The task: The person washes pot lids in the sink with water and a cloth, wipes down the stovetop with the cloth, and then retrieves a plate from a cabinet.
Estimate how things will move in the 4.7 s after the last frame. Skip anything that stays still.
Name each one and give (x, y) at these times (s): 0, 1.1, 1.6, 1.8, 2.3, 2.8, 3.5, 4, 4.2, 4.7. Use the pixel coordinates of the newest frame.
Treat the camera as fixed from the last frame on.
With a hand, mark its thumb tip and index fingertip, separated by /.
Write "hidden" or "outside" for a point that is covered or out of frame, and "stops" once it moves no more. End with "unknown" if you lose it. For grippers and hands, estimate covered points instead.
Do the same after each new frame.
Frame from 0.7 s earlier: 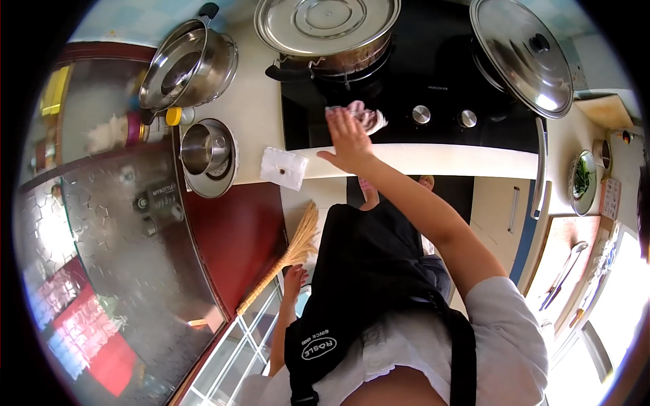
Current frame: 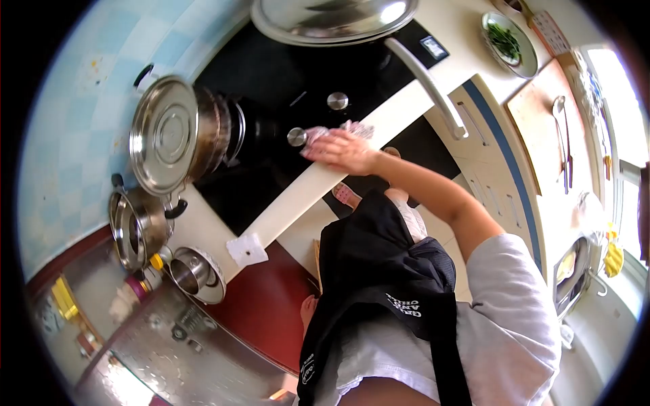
pink and white cloth: (338, 136) (456, 12) (455, 43) stops
cream cabinet door: (462, 127) (462, 127) (462, 127) (462, 127) (462, 127) (462, 127) (466, 136) (422, 156) (426, 149) (417, 134)
left hand: (312, 298)/(311, 294) (336, 256)/(331, 251) (392, 202)/(400, 189) (375, 225)/(379, 218) (404, 218)/(394, 224) (485, 167)/(481, 164) (472, 137)/(475, 142) (430, 132)/(431, 137) (434, 134)/(434, 135) (425, 134)/(427, 133)
right hand: (331, 167)/(310, 153) (482, 22)/(484, 10) (447, 198)/(441, 188) (435, 229)/(432, 219) (457, 238)/(452, 248) (499, 235)/(501, 229) (474, 231)/(472, 229) (463, 140)/(463, 139) (476, 115)/(477, 115) (488, 111)/(489, 111)

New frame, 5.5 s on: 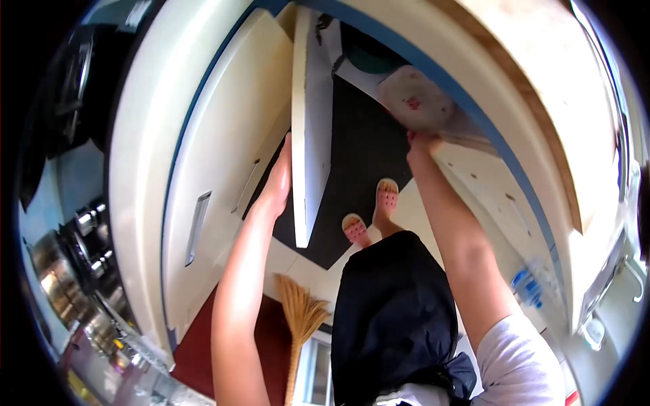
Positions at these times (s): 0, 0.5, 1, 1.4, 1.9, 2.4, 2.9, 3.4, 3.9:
cream cabinet door: (312, 127) (386, 171) hidden hidden hidden hidden hidden hidden hidden
square white plate with red pattern: (414, 99) (469, 289) (593, 344) hidden hidden hidden hidden hidden hidden
left hand: (290, 136)/(305, 141) (398, 109)/(400, 101) (416, 127)/(403, 120) (520, 379)/(510, 266) unknown
right hand: (419, 126)/(425, 125) (479, 317)/(481, 309) (582, 372)/(586, 368) unknown

